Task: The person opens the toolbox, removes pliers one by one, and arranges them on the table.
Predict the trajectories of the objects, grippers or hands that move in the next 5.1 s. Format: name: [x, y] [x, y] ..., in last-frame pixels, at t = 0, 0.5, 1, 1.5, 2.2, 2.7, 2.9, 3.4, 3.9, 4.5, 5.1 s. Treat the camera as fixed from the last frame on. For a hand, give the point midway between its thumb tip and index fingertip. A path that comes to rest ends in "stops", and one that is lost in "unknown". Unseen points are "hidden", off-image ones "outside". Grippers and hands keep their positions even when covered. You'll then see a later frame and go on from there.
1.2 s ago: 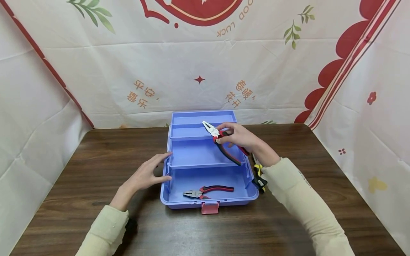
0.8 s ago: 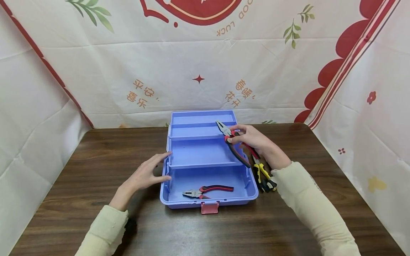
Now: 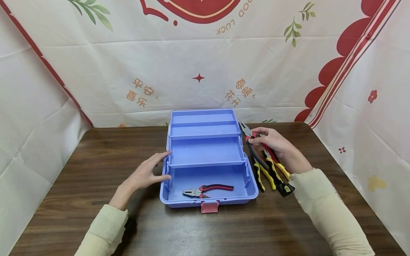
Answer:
red and black pliers: [258, 144] [265, 147] [270, 153] [276, 158] [291, 161] [298, 162] [298, 161] [292, 161] stops
right hand: [256, 137] [265, 140] [271, 147] [277, 153] [291, 156] [297, 157] [297, 157] [293, 156] [292, 156] [295, 157] [279, 139]

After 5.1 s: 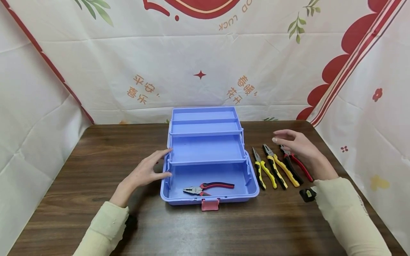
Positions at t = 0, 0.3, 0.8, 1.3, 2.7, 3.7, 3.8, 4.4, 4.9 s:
right hand: [281, 137] [258, 135] [223, 141] [202, 155] [200, 185] [207, 193] [207, 193] [208, 193] [207, 190]

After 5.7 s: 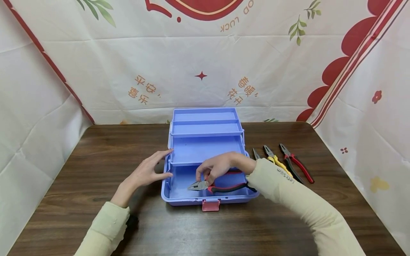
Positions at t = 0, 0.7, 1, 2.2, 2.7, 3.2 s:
red and black pliers: [217, 182] [230, 172] [241, 170] [284, 172] [299, 172] [310, 167]
right hand: [210, 184] [222, 172] [233, 168] [276, 165] [293, 164] [306, 158]

